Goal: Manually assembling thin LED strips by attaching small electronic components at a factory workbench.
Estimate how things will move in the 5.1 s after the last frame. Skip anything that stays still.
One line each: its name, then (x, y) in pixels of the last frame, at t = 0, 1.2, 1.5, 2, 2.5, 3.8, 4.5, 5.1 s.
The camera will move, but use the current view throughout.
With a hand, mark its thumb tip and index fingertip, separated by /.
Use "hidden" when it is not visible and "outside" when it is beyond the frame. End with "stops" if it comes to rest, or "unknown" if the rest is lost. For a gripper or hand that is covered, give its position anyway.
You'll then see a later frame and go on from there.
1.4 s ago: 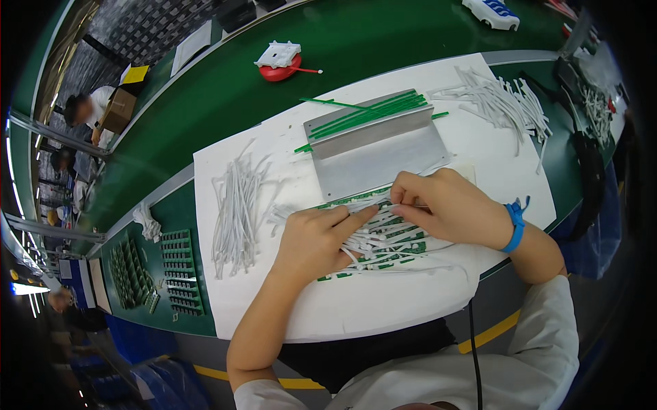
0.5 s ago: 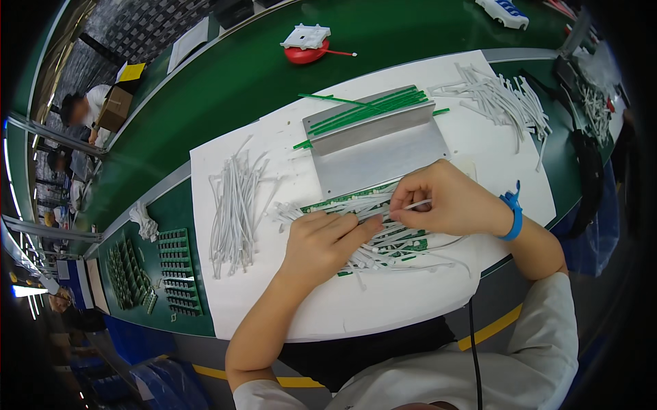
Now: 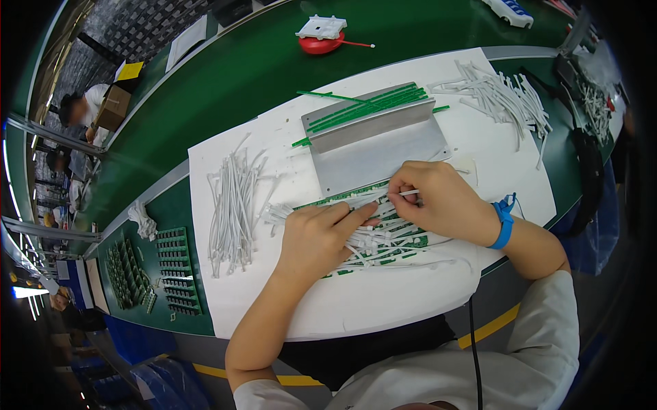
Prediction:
bundle of white connector wires: (349, 238) (343, 236) (344, 236) (347, 232) (334, 218) (345, 243) stops
white connector wire: hidden hidden hidden hidden (346, 216) (392, 180) (417, 197) (410, 205)
left hand: (342, 239)/(371, 206) (340, 243)/(371, 205) (341, 243)/(371, 205) (344, 244)/(369, 207) (350, 224)/(339, 205) (345, 238)/(371, 213) (348, 241)/(370, 219) (346, 239)/(371, 213)
right hand: (395, 203)/(395, 196) (385, 204)/(390, 199) (387, 202)/(392, 196) (387, 203)/(390, 200) (373, 233)/(370, 216) (404, 177)/(399, 179) (400, 213)/(399, 204) (396, 212)/(399, 206)

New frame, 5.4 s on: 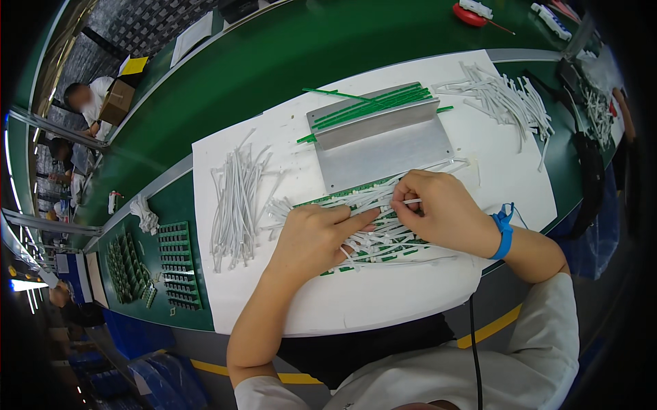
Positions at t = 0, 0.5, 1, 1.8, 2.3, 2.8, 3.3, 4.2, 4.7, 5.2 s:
bundle of white connector wires: (350, 240) (348, 240) (349, 241) (346, 232) (345, 237) (345, 242) (347, 246) (349, 252) (350, 256) (342, 237)
white connector wire: hidden hidden hidden (356, 224) (428, 144) (406, 200) (424, 208) (415, 215) (412, 214) hidden
left hand: (350, 237)/(375, 212) (349, 239)/(373, 214) (345, 243)/(372, 213) (352, 236)/(360, 213) (353, 239)/(369, 206) (344, 238)/(367, 224) (350, 250)/(374, 221) (366, 264)/(376, 229) (367, 271)/(374, 230) (373, 257)/(369, 213)
right hand: (400, 210)/(401, 204) (394, 212)/(397, 206) (394, 213)/(397, 211) (383, 231)/(374, 219) (437, 133)/(426, 152) (397, 214)/(391, 206) (405, 223)/(405, 215) (398, 226)/(402, 221) (397, 225)/(402, 222) (388, 217)/(383, 205)

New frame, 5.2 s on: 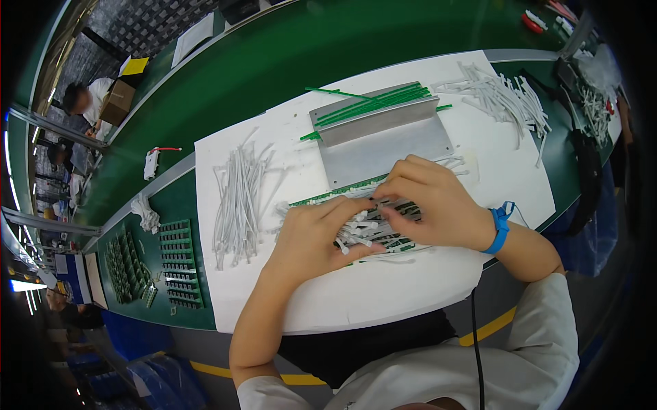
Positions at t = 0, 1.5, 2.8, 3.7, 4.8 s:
bundle of white connector wires: (345, 233) (336, 225) (351, 230) (351, 222) (348, 219)
white connector wire: hidden (376, 205) (425, 218) (420, 226) (408, 229)
left hand: (375, 252)/(371, 209) (359, 223)/(351, 196) (365, 237)/(360, 220) (368, 230)/(363, 213) (365, 226)/(358, 215)
right hand: (390, 212)/(386, 200) (400, 185)/(391, 190) (402, 231)/(403, 226) (397, 228)/(402, 225) (390, 228)/(394, 227)

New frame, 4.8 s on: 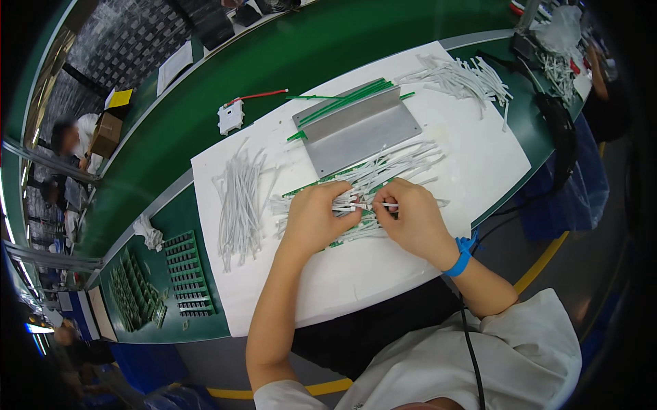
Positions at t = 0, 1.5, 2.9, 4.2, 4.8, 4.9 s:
bundle of white connector wires: (340, 205) (340, 193) (349, 209) stops
white connector wire: hidden (347, 192) (404, 206) stops
left hand: (356, 209)/(348, 200) (345, 205)/(339, 170) (369, 214)/(354, 197) (373, 209)/(355, 197) stops
right hand: (379, 206)/(382, 205) (357, 198)/(359, 187) (392, 211)/(394, 207) stops

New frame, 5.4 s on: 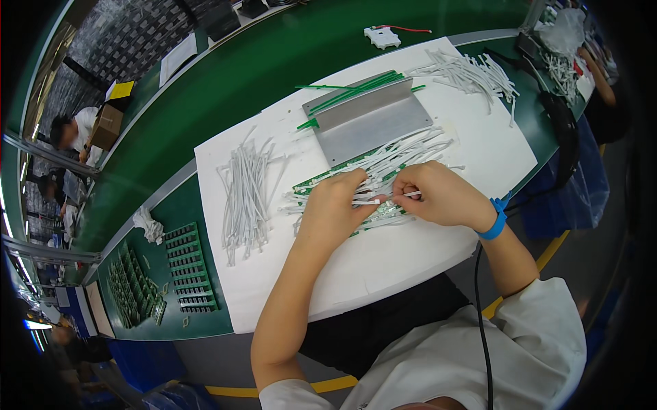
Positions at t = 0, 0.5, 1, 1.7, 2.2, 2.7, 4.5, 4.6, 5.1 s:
bundle of white connector wires: (357, 198) (354, 199) (351, 199) (347, 198) (345, 195) (356, 200) (357, 222) stops
white connector wire: (416, 193) (410, 197) (408, 204) (407, 204) (407, 206) hidden hidden hidden hidden
white connector wire: hidden hidden hidden hidden hidden (371, 179) (418, 208) (416, 211) (412, 216)
left hand: (382, 199)/(361, 190) (378, 202)/(358, 191) (379, 202)/(353, 189) (379, 201)/(351, 186) (378, 201)/(350, 183) (367, 205)/(363, 185) (376, 232)/(374, 219) stops
right hand: (398, 204)/(400, 197) (398, 202)/(401, 197) (397, 205)/(400, 202) (395, 204)/(399, 203) (392, 205)/(397, 203) (374, 183)/(368, 165) (401, 216)/(404, 215) stops

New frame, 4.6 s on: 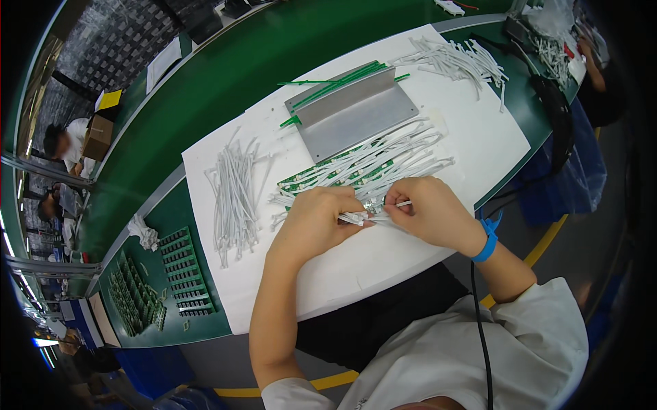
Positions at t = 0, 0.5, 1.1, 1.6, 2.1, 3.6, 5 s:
bundle of white connector wires: (347, 217) (345, 215) (270, 158) (327, 138) (308, 143) (298, 188) (325, 185)
white connector wire: hidden hidden hidden (342, 125) (348, 74) (377, 159) hidden
left hand: (366, 227)/(364, 214) (366, 225)/(362, 212) (276, 156)/(286, 140) (340, 139)/(341, 138) (321, 151)/(311, 126) (390, 227)/(363, 164) (340, 189)/(338, 170)
right hand: (390, 210)/(393, 209) (389, 211)/(394, 208) (356, 104)/(359, 101) (348, 125)/(343, 127) (387, 64)/(378, 67) (388, 162)/(390, 162) (366, 176)/(354, 163)

